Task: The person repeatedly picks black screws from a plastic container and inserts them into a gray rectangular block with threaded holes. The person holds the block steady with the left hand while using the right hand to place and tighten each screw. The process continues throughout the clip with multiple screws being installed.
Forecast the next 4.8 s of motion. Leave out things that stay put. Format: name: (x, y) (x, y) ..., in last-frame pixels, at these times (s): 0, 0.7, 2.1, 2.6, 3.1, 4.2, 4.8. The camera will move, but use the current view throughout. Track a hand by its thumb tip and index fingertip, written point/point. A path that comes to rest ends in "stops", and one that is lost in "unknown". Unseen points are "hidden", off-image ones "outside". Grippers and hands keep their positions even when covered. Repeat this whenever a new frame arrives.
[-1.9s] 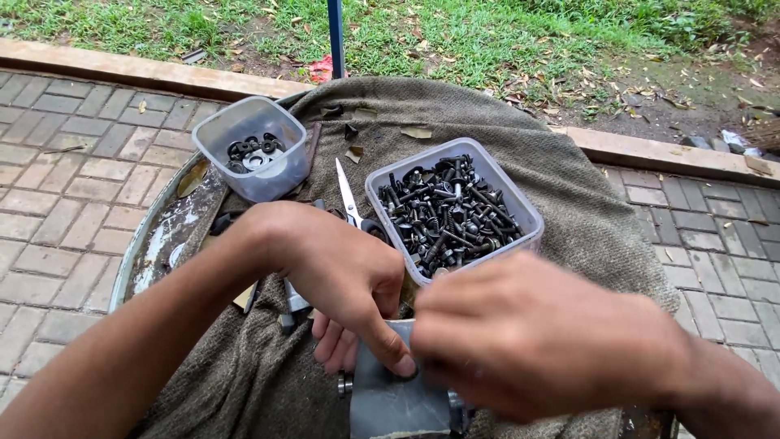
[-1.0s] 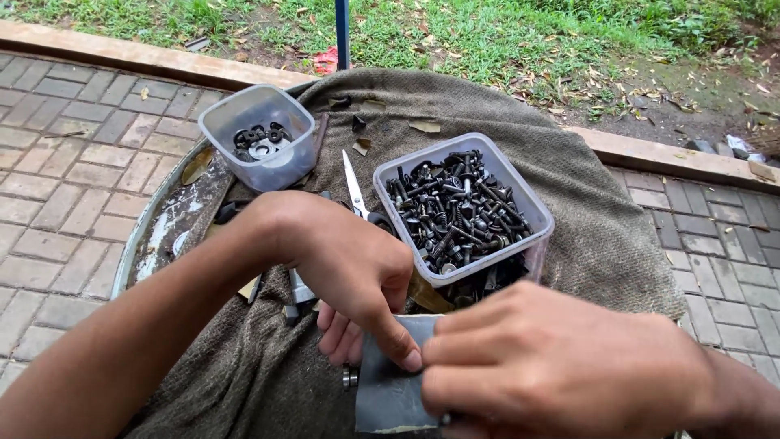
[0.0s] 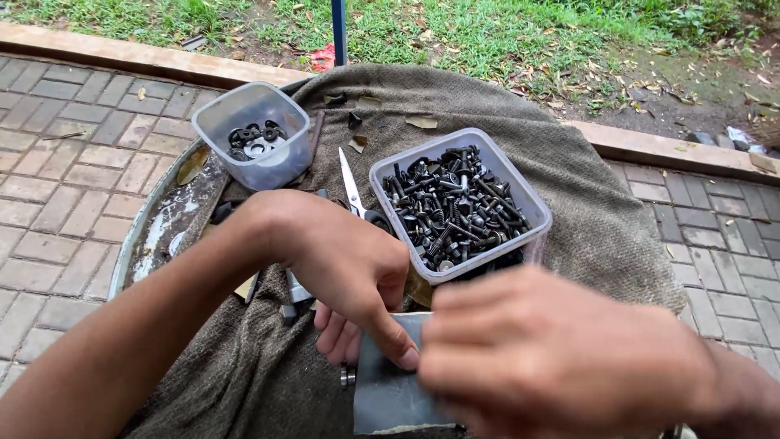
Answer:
small dark metal part: hidden hidden (459, 386) (443, 405) (442, 415) hidden hidden
right hand: (438, 401)/(450, 387) (421, 347)/(442, 341) (436, 398)/(431, 382) (431, 415)/(461, 398) (431, 427)/(464, 407) (444, 380)/(430, 375) (424, 340)/(446, 337)

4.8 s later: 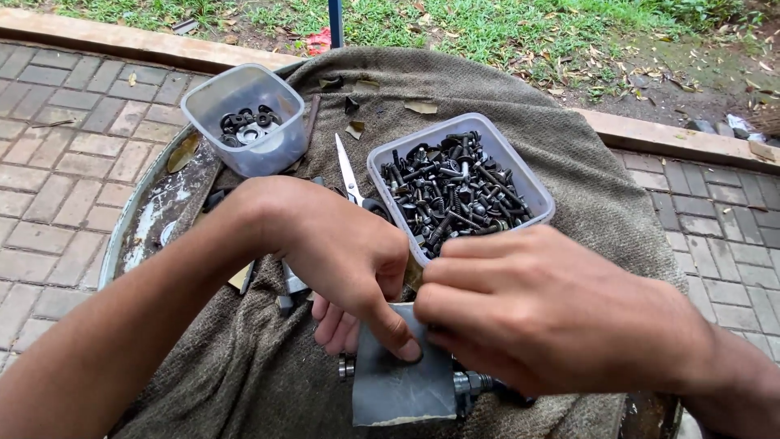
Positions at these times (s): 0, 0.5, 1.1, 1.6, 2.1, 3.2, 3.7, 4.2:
small dark metal part: hidden hidden hidden hidden hidden (460, 349) (464, 356) (466, 333)
right hand: (426, 332)/(448, 329) (423, 324)/(457, 320) (443, 389)/(466, 381) (445, 384)/(461, 380) (442, 386)/(457, 375) (423, 352)/(442, 341) (428, 360)/(441, 345) (427, 338)/(445, 332)

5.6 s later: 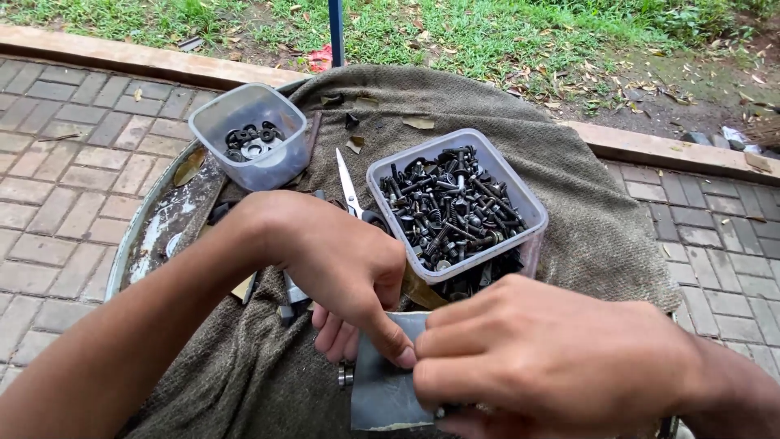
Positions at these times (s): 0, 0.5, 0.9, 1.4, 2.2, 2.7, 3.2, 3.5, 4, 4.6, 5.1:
small dark metal part: (448, 410) (464, 396) (460, 329) (462, 339) (468, 347) (471, 354) (462, 335) (464, 358) (464, 356) (458, 402) (456, 408)
right hand: (430, 417)/(467, 402) (437, 403)/(458, 393) (425, 328)/(449, 323) (427, 341)/(453, 336) (429, 350)/(456, 344) (440, 356)/(455, 351) (427, 339)/(451, 331) (437, 359)/(449, 351) (421, 359)/(435, 354) (426, 410)/(452, 396) (429, 406)/(465, 401)

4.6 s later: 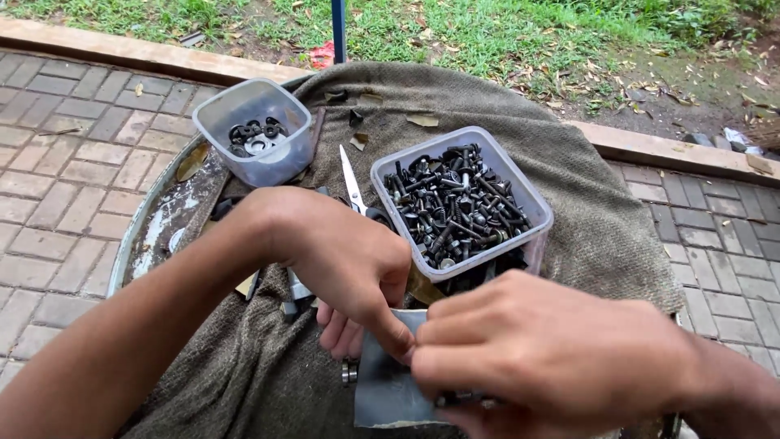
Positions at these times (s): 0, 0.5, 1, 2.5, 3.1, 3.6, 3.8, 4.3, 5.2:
small dark metal part: (464, 399) (463, 405) (450, 422) (447, 406) (463, 388) (460, 407) (460, 401) (459, 387) (468, 380)
right hand: (433, 407)/(458, 393) (435, 403)/(471, 398) (437, 431)/(472, 407) (431, 407)/(468, 399) (428, 393)/(435, 382) (429, 409)/(462, 396) (432, 411)/(459, 394) (434, 392)/(447, 384) (431, 382)/(413, 368)

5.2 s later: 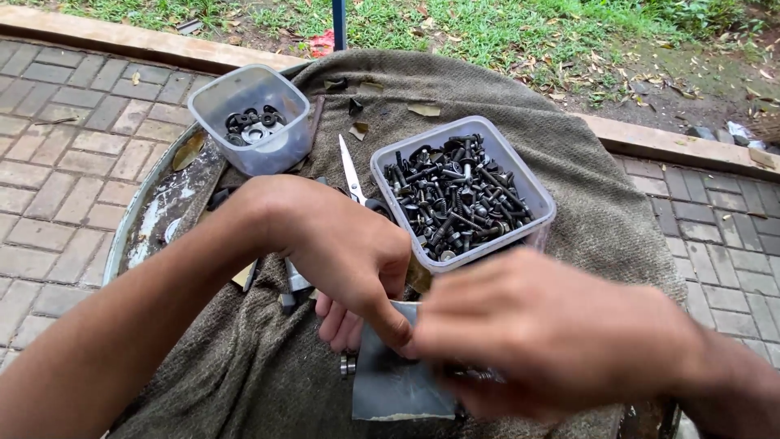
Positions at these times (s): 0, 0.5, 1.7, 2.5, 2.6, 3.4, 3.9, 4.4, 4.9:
small dark metal part: (470, 372) (465, 382) hidden hidden (464, 353) (465, 340) (467, 353) (469, 375) (470, 351)
left hand: (403, 346)/(341, 353) (415, 356)/(346, 352) (403, 346)/(345, 355) (410, 350)/(345, 355) (416, 357)/(344, 351) (416, 356)/(344, 352) (415, 358)/(343, 354) (401, 345)/(343, 354) (415, 367)/(340, 357)
right hand: (433, 374)/(415, 360) (442, 392)/(454, 381) (437, 388)/(465, 383) (432, 407)/(470, 396) (432, 356)/(438, 350) (428, 343)/(445, 337) (432, 362)/(447, 348) (432, 381)/(444, 371) (431, 355)/(450, 348)

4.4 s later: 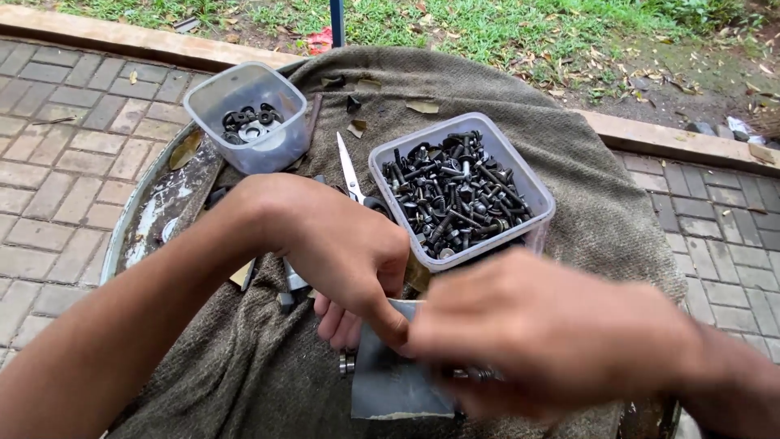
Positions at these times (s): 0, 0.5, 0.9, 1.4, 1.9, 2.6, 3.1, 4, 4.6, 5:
small dark metal part: (468, 373) (469, 349) (469, 329) (468, 344) (465, 327) (439, 395) (447, 392) (463, 385) (471, 332) (446, 409)
left hand: (400, 342)/(342, 353) (414, 365)/(339, 355) (415, 363)/(339, 363) (416, 364)/(342, 364) (411, 362)/(343, 364) stops
right hand: (431, 379)/(443, 368) (429, 353)/(449, 346) (433, 329)/(457, 325) (431, 351)/(450, 341) (426, 333)/(450, 321) (428, 387)/(458, 382) (421, 404)/(457, 387) (434, 387)/(445, 379) (428, 338)/(451, 327) (434, 405)/(455, 382)

